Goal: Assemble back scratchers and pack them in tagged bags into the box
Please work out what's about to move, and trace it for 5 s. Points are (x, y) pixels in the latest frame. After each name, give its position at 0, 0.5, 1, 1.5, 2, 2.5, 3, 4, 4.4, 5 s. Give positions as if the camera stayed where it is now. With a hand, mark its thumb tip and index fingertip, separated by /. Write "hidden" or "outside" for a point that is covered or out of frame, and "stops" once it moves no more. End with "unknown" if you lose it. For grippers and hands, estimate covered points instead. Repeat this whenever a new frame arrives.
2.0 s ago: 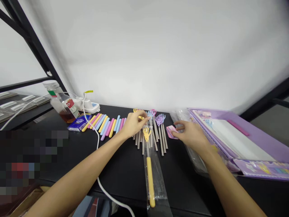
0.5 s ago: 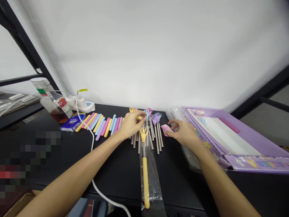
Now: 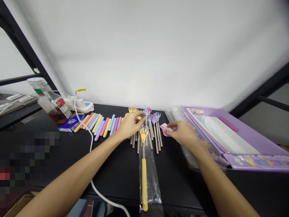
small pink tag: (166, 127) (167, 126) (168, 121) (164, 146) (165, 144) (154, 112) (150, 114) (146, 116) (145, 118) (145, 120)
right hand: (166, 130)/(166, 129) (167, 127)/(167, 126) (168, 124)/(170, 121) (166, 129)/(163, 128) (170, 148)/(168, 143) (152, 114)/(152, 112) (154, 114)/(152, 108) (151, 116)/(148, 116) (148, 120)/(144, 117) (148, 119)/(148, 120)

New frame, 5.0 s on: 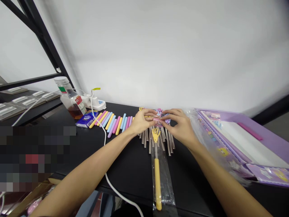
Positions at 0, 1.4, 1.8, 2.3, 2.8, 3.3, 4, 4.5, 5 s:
yellow back scratcher in clear bag: (158, 166) (159, 165) (159, 166) (159, 167) (167, 160) (183, 140) (230, 141) (236, 139) (224, 134)
small pink tag: (158, 121) (160, 122) (160, 122) (159, 121) (155, 108) (162, 99) (216, 110) (218, 113) (211, 113)
left hand: (160, 123)/(158, 114) (162, 116)/(160, 120) (159, 123)/(159, 115) (165, 138)/(167, 113) (163, 121)/(153, 98) (161, 103)/(149, 96) (235, 141)/(230, 135) (212, 124)/(213, 122) (159, 126)/(161, 123)
right hand: (160, 120)/(160, 121) (163, 122)/(164, 119) (163, 123)/(161, 117) (162, 120)/(162, 120) (164, 116)/(163, 124) (173, 128)/(177, 133) (226, 132)/(229, 126) (226, 114)/(225, 115) (177, 122)/(175, 121)

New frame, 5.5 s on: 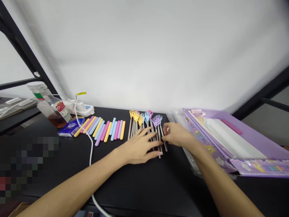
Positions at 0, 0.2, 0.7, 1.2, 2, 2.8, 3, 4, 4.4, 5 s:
purple claw on telescopic metal rod: (157, 133) (157, 133) (157, 133) (155, 132) (155, 132) (163, 131) (160, 130) (154, 125) (152, 128) (152, 128)
left hand: (161, 155)/(162, 145) (159, 153)/(160, 143) (146, 131)/(146, 132) (142, 131)/(142, 133) (145, 133)/(145, 134) (147, 133)/(147, 131) (147, 134)/(147, 131) (123, 121)/(124, 121) (122, 128)/(123, 125) (123, 129)/(125, 121)
right hand: (165, 139)/(165, 134) (165, 138)/(164, 135) (157, 132)/(157, 133) (159, 133)/(158, 132) (157, 133)/(159, 128) (163, 130)/(162, 122) (160, 130)/(159, 123) (152, 125)/(151, 121) (148, 126)/(148, 125) (149, 126)/(148, 125)

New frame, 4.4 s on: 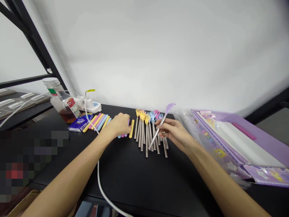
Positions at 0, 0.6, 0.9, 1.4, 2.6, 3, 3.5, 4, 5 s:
purple claw on telescopic metal rod: (160, 127) (160, 128) (165, 123) (178, 118) (170, 125) (167, 117) (162, 122) (160, 122) (174, 113)
purple handle grip: (127, 129) (127, 132) (140, 124) (144, 120) (150, 129) (143, 121) (145, 124) (143, 125) (114, 115)
left hand: (129, 126)/(129, 123) (130, 127)/(132, 119) (142, 117)/(144, 114) (152, 118)/(157, 115) (160, 130)/(161, 127) (150, 123)/(150, 123) (152, 124)/(150, 125) (154, 126)/(153, 124) (143, 114)/(145, 114)
right hand: (157, 125)/(156, 125) (157, 126)/(157, 124) (164, 117)/(166, 119) (185, 107)/(182, 117) (163, 116)/(166, 128) (176, 112)/(179, 117) (163, 123)/(170, 127) (161, 122)/(163, 119) (203, 100)/(196, 111)

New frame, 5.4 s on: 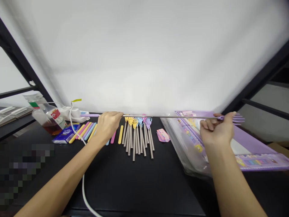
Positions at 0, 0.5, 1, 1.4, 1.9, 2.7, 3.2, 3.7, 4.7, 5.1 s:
purple claw on telescopic metal rod: (176, 117) (161, 119) (157, 121) (170, 117) (174, 117) (170, 118) (158, 121) (171, 118) (159, 120) (151, 117)
purple handle grip: (96, 115) (107, 132) (107, 122) (107, 115) (96, 114) hidden hidden (103, 120) hidden hidden
left hand: (120, 115)/(123, 116) (141, 123)/(143, 121) (142, 124)/(139, 124) (125, 115)/(127, 116) (123, 115)/(125, 116) (134, 121)/(135, 119) (146, 124)/(146, 123) (133, 119)/(137, 120) (145, 124)/(140, 124) (140, 124)/(141, 120)
right hand: (237, 108)/(220, 114) (178, 108)/(172, 117) (170, 109)/(163, 119) (216, 110)/(203, 115) (226, 112)/(212, 115) (203, 109)/(194, 115) (165, 112)/(162, 119) (222, 107)/(209, 116) (172, 110)/(165, 119) (165, 114)/(165, 114)

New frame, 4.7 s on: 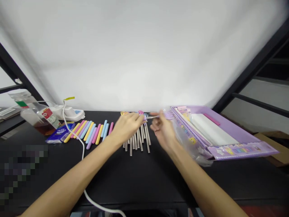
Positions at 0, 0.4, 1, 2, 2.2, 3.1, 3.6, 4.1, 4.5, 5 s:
purple claw on telescopic metal rod: (154, 116) (147, 113) (146, 120) (137, 105) (143, 102) (138, 125) (143, 124) (143, 123) (142, 124) (136, 122)
purple handle grip: hidden hidden hidden (139, 132) (147, 127) (157, 129) (161, 127) (161, 126) (161, 127) (151, 130)
clear plastic sleeve bag: hidden hidden (176, 138) (134, 111) (131, 115) (116, 116) (116, 115) (116, 115) (119, 116) (123, 116)
left hand: (141, 120)/(136, 121) (136, 121)/(137, 117) (138, 127)/(140, 123) (140, 115)/(146, 117) (134, 112)/(138, 111) (129, 116)/(125, 107) (129, 115)/(124, 106) (128, 114)/(122, 105) (131, 117)/(127, 107) (138, 121)/(132, 109)
right hand: (167, 106)/(161, 114) (160, 110)/(160, 110) (177, 122)/(174, 118) (136, 129)/(135, 130) (142, 122)/(142, 128) (149, 129)/(149, 130) (154, 127)/(153, 128) (155, 126)/(155, 131) (153, 126)/(153, 131) (143, 128)/(149, 128)

